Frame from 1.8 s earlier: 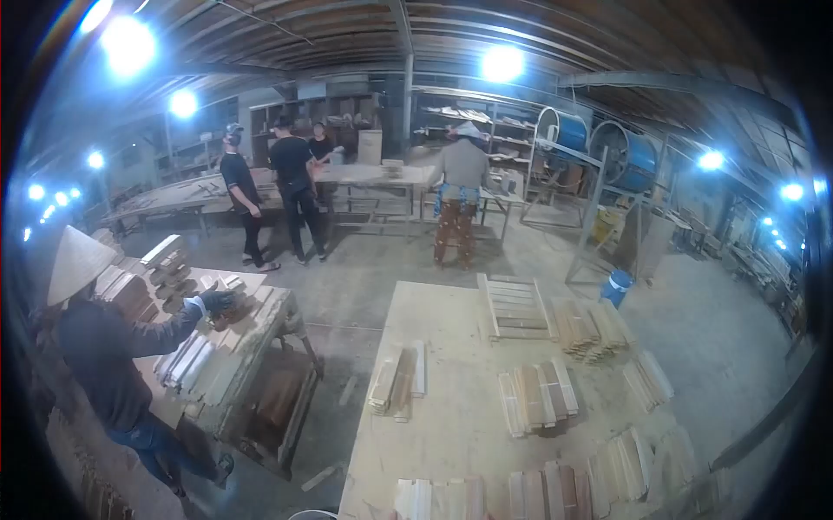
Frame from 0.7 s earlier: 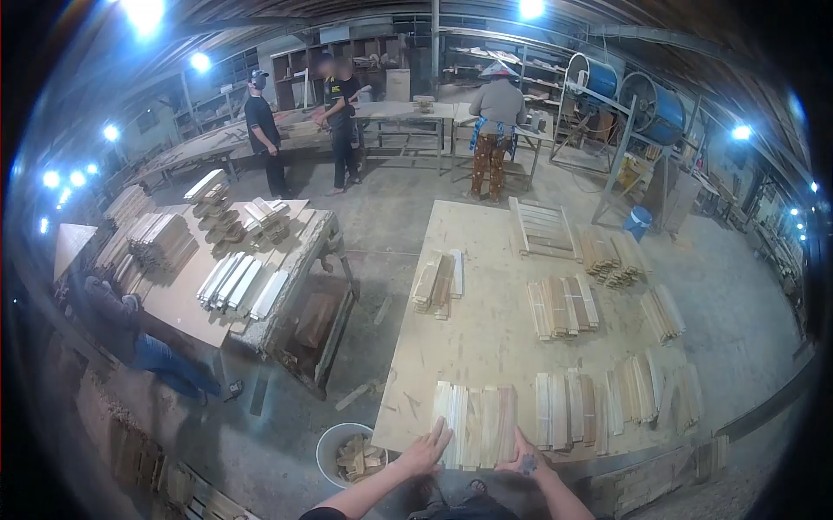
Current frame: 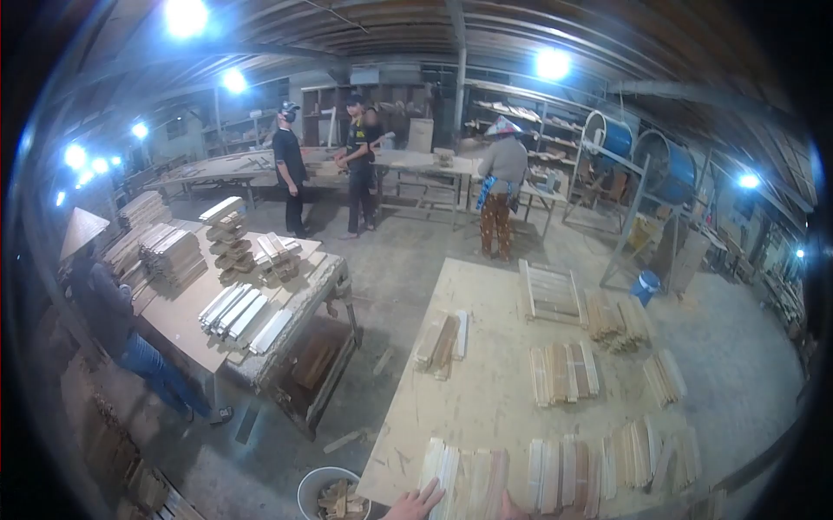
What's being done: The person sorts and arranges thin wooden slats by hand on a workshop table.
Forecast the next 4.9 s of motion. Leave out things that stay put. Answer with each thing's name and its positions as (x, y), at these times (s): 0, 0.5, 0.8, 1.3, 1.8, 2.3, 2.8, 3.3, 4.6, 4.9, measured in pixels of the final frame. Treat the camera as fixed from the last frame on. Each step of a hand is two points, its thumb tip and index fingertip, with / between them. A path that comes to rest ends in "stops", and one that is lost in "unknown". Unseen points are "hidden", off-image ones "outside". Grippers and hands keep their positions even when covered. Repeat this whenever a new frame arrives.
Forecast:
light wooden slat bundle: hidden hidden hidden hidden hidden (546, 465) (525, 473) hidden (501, 485) (501, 485)
yellowish slat bundle: hidden hidden hidden hidden hidden (560, 464) (542, 472) hidden (514, 485) (514, 485)

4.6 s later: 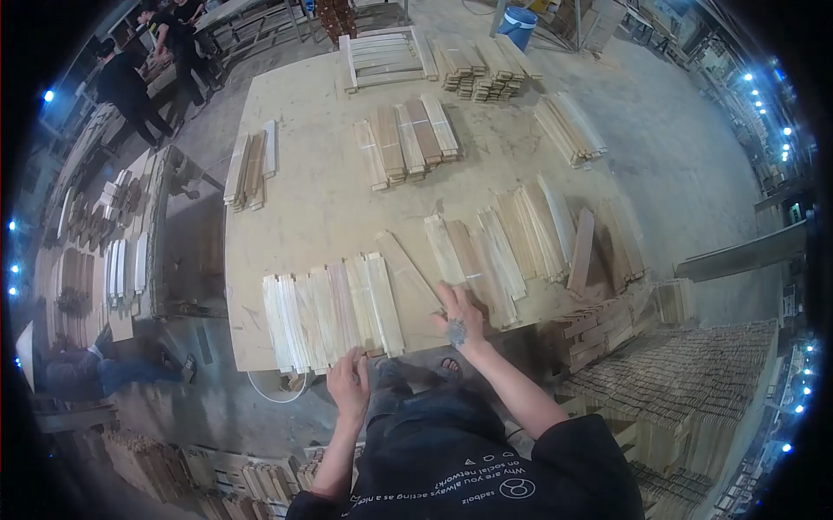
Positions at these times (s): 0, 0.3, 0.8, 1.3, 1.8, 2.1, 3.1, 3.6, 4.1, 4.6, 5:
tan slat bundle: (410, 270) (386, 266) (366, 146) (366, 146) (366, 146) (366, 146) (366, 146) (366, 146) hidden hidden hidden
brown banded slat bundle: (466, 257) (466, 257) (466, 257) (466, 257) (473, 261) (467, 255) (469, 260) (337, 157) (369, 138) stops
cream banded slat bundle: (501, 256) (501, 256) (501, 256) (501, 256) (501, 256) (501, 256) (501, 256) (501, 256) (501, 256) (486, 275) (437, 282)
pale banded slat bundle: (442, 252) (442, 252) (447, 255) (440, 269) (408, 280) stops
left hand: (366, 358)/(357, 347) (386, 303)/(376, 289) (368, 156)/(360, 150) (418, 282)/(420, 284) (433, 303)/(426, 316) (466, 280)/(462, 284) (450, 297)/(451, 288) (343, 183)/(339, 175) (365, 203)/(358, 196) (298, 349)/(288, 341) (280, 343)/(272, 337)
right hand: (425, 322)/(439, 284) (396, 318)/(407, 283) (453, 312)/(476, 291) (450, 313)/(448, 312) (488, 314)/(498, 295) (506, 317)/(517, 300) (470, 310)/(465, 307) (509, 305)/(511, 303) (506, 295)/(521, 279) (492, 318)/(499, 292) (455, 323)/(460, 292)

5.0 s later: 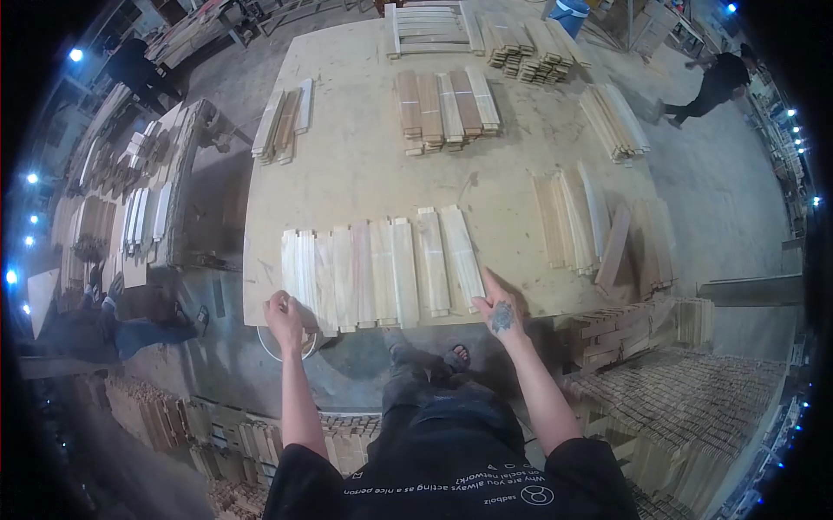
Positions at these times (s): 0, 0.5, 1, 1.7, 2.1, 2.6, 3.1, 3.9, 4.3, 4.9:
cream banded slat bundle: (462, 257) (449, 293) (446, 288) (353, 246) (366, 236) (371, 230) (362, 115) (412, 103) stops
pale banded slat bundle: (433, 260) (433, 260) (433, 260) (407, 295) (436, 287) (418, 256) (370, 260) (369, 260) (370, 257) (443, 270)
left hand: (292, 300)/(284, 294) (290, 325)/(284, 320) (398, 371)/(397, 375) (362, 294)/(344, 275) (362, 265)/(356, 254) (369, 263)/(370, 252) (360, 134)/(364, 130) (288, 207)/(282, 204) (292, 331)/(286, 328) (355, 354)/(350, 347)
right hand: (475, 301)/(484, 270) (461, 338)/(471, 325) (436, 338)/(437, 344) (418, 336)/(408, 345) (460, 323)/(441, 336) (428, 308)/(418, 309) (384, 314)/(385, 319) (430, 319)/(430, 311) (369, 304)/(385, 272) (447, 317)/(471, 291)

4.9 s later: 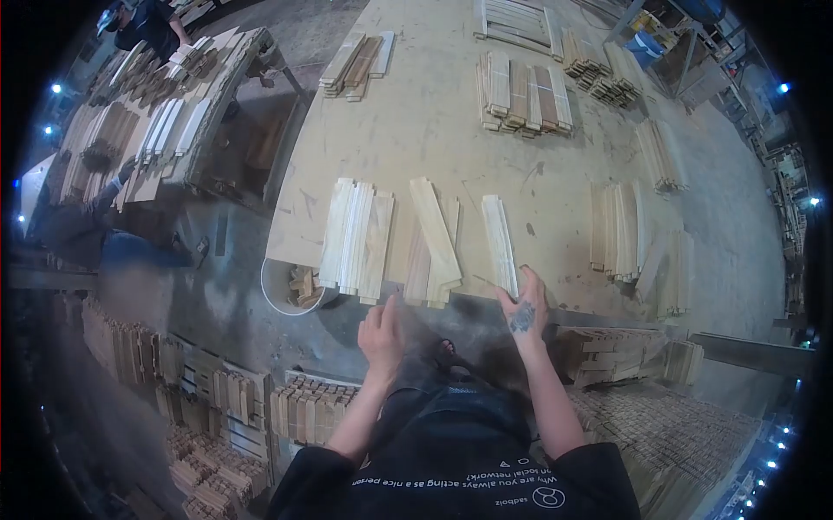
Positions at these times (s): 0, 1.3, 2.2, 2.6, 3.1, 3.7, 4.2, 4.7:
pale banded slat bundle: (500, 244) (507, 233) (466, 251) stops
white slat bundle: (336, 233) hidden (358, 246) (347, 233) (347, 233) (347, 233) (355, 242) (364, 251)
white slat bundle: (357, 237) hidden (377, 246) (387, 234) (366, 232) (366, 232) (377, 243) (391, 240)
beige slat bundle: (376, 247) (376, 247) (399, 252) (399, 249) (399, 243) (399, 252) stops
left hand: (397, 310)/(394, 300) (345, 142)/(339, 131) (375, 303)/(374, 305) (389, 289)/(381, 274) (396, 270)/(391, 250) (344, 254)/(336, 241) (348, 280)/(341, 264) (388, 293)/(388, 280)
right hand: (499, 290)/(526, 270) (501, 284)/(526, 265) (476, 319)/(497, 294) (478, 325)/(486, 315) (427, 314)/(417, 317) (491, 318)/(491, 308) (467, 306)/(477, 284) (445, 315)/(437, 318)

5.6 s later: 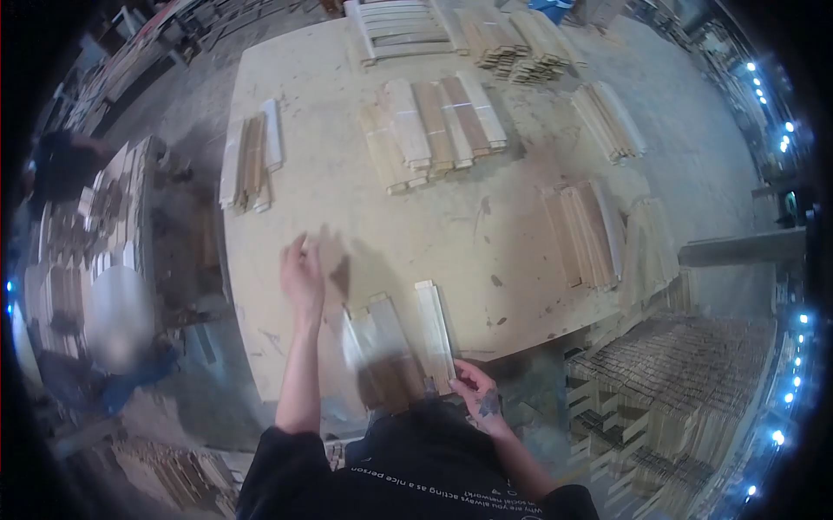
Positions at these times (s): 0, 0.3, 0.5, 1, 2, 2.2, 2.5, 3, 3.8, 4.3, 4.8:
pale banded slat bundle: (435, 333) (416, 347) (420, 352) (411, 352) (413, 346) (414, 343) (411, 343) (403, 358) hidden hidden hidden
white slat bundle: (359, 354) (359, 354) (339, 362) (354, 362) (371, 160) (386, 153) stops
white slat bundle: (388, 341) (388, 341) (354, 358) hidden hidden hidden (349, 344) (355, 366) hidden hidden hidden
left hand: (314, 248)/(304, 239) (304, 395)/(311, 397) (333, 402)/(343, 407) (348, 413)/(337, 408) (388, 198)/(367, 197) (394, 203)/(372, 195) (347, 379)/(344, 386) (383, 405)/(380, 404) (391, 383)/(370, 374) (317, 353)/(294, 340) unknown
right hand: (453, 382)/(455, 362) (441, 389)/(440, 366) (446, 388)/(445, 365) (436, 391)/(437, 368) (443, 388)/(443, 376) (439, 390)/(442, 374) (431, 389)/(433, 364) (420, 392)/(419, 373) (387, 402)/(374, 400) (339, 359)/(343, 349) unknown

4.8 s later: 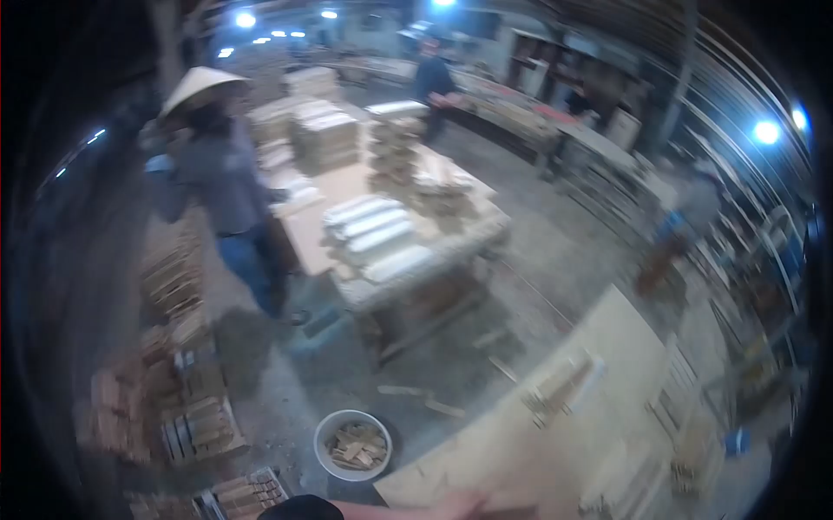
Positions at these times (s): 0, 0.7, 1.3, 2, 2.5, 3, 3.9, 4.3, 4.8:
small pile of brown and white slats: (564, 387) (564, 387) (570, 382) (446, 502) (421, 513) (329, 425) (332, 180) (346, 184) (343, 184)

